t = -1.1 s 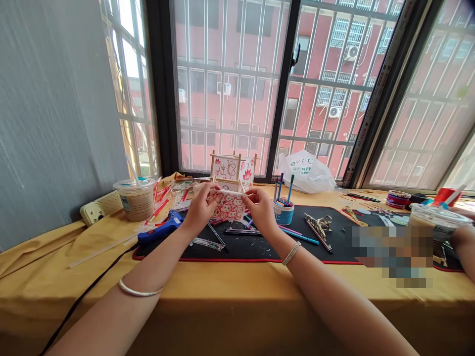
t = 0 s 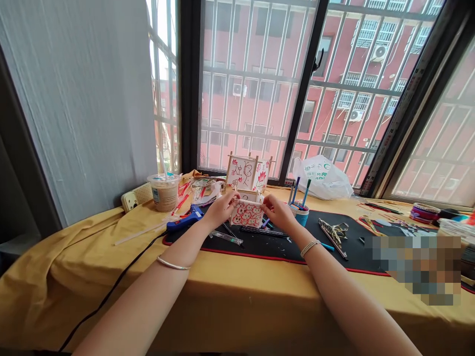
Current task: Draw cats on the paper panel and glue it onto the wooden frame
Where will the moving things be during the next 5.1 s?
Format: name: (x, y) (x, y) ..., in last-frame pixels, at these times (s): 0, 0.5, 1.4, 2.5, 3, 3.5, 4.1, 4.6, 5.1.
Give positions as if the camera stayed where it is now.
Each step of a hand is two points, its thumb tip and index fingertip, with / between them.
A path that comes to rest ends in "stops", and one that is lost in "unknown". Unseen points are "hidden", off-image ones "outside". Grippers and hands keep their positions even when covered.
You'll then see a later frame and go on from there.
wooden stick lantern frame: (247, 203) (248, 203) (246, 203) (253, 193) (163, 189) (251, 194) (247, 195) (249, 199) (251, 197)
paper panel with red cat drawings: (246, 215) (247, 214) (246, 213) (238, 199) (205, 203) (227, 196) (234, 198) (235, 201) (248, 208)
left hand: (239, 201)/(240, 200) (238, 202)/(239, 198) (235, 198)/(234, 191) (229, 186)/(231, 186) (218, 187)/(218, 181) (226, 184)/(230, 183) (226, 183)/(227, 185) (228, 184)/(229, 185) (237, 190)/(241, 190)
right hand: (262, 207)/(263, 207) (261, 208)/(263, 204) (260, 206)/(262, 202) (279, 191)/(276, 195) (279, 191)/(276, 197) (278, 194)/(276, 198) (278, 195)/(277, 199) (270, 194)/(265, 201) (266, 197)/(265, 202)

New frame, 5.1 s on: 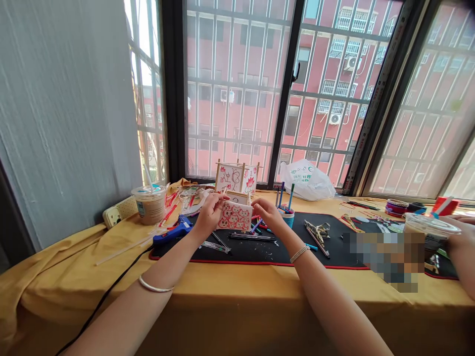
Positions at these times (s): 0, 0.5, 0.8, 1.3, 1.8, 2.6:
wooden stick lantern frame: (237, 205) (264, 233) (265, 244) (259, 244) stops
paper panel with red cat drawings: (235, 216) (267, 259) (270, 270) stops
left hand: (223, 199)/(227, 199) (248, 243)/(259, 237) (254, 255)/(256, 230) (175, 247)/(177, 238) (163, 248)/(167, 239) (159, 201)/(141, 190)
right hand: (251, 205)/(251, 209) (280, 248)/(285, 246) (284, 256)/(287, 252) (280, 261)/(281, 260) (279, 262)/(282, 266) (278, 261)/(278, 264)

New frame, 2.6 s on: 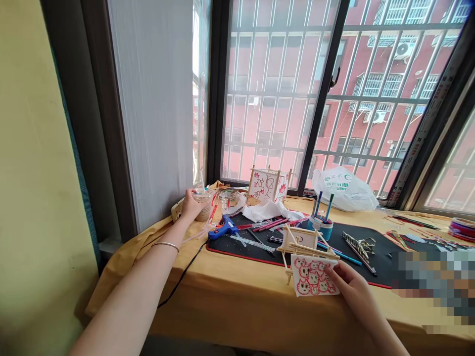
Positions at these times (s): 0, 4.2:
plastic cup of milk tea with straw: (201, 204) (205, 236)
left hand: (209, 201)/(196, 190) (213, 243)/(195, 216)

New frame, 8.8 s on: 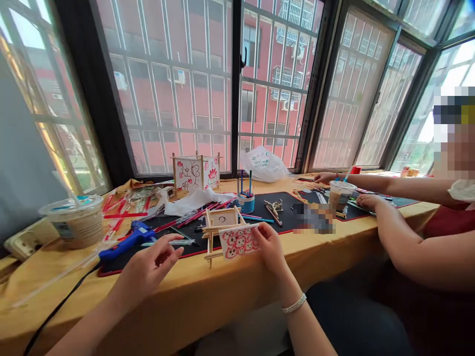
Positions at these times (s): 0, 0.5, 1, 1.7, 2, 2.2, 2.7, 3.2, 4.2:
wooden stick lantern frame: (221, 229) (221, 235) (208, 239) (208, 239) (208, 239) (208, 239) (208, 239) (213, 232) (214, 233)
paper panel with red cat drawings: (240, 241) (266, 230) (265, 235) stops
blue hot glue gun: (130, 240) (130, 240) (130, 240) (130, 232) (115, 224) (108, 228) (214, 282) (228, 280) (224, 280)
left hand: (183, 255)/(183, 244) (217, 253)/(211, 262) (157, 249)/(155, 247) (113, 251)/(110, 247) (104, 251)/(96, 245) (98, 257)/(90, 251) (181, 343)/(187, 309) (206, 249)/(211, 247) (207, 249)/(208, 257)
right hand: (252, 229)/(251, 234) (278, 220)/(276, 223) (275, 226)/(277, 223) (231, 268)/(227, 264) (140, 311)/(141, 292) (118, 307)/(126, 276) (196, 288)/(190, 283) (210, 286)/(206, 292) (209, 284)/(209, 288)

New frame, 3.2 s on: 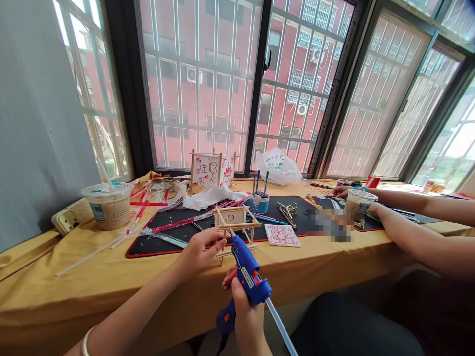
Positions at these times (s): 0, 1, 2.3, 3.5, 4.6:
left hand: (227, 241)/(230, 241) (227, 242)/(227, 250) stops
right hand: (231, 277)/(227, 282) (229, 275)/(227, 280) (231, 267)/(228, 279) (229, 269)/(230, 284) (239, 268)/(233, 275)

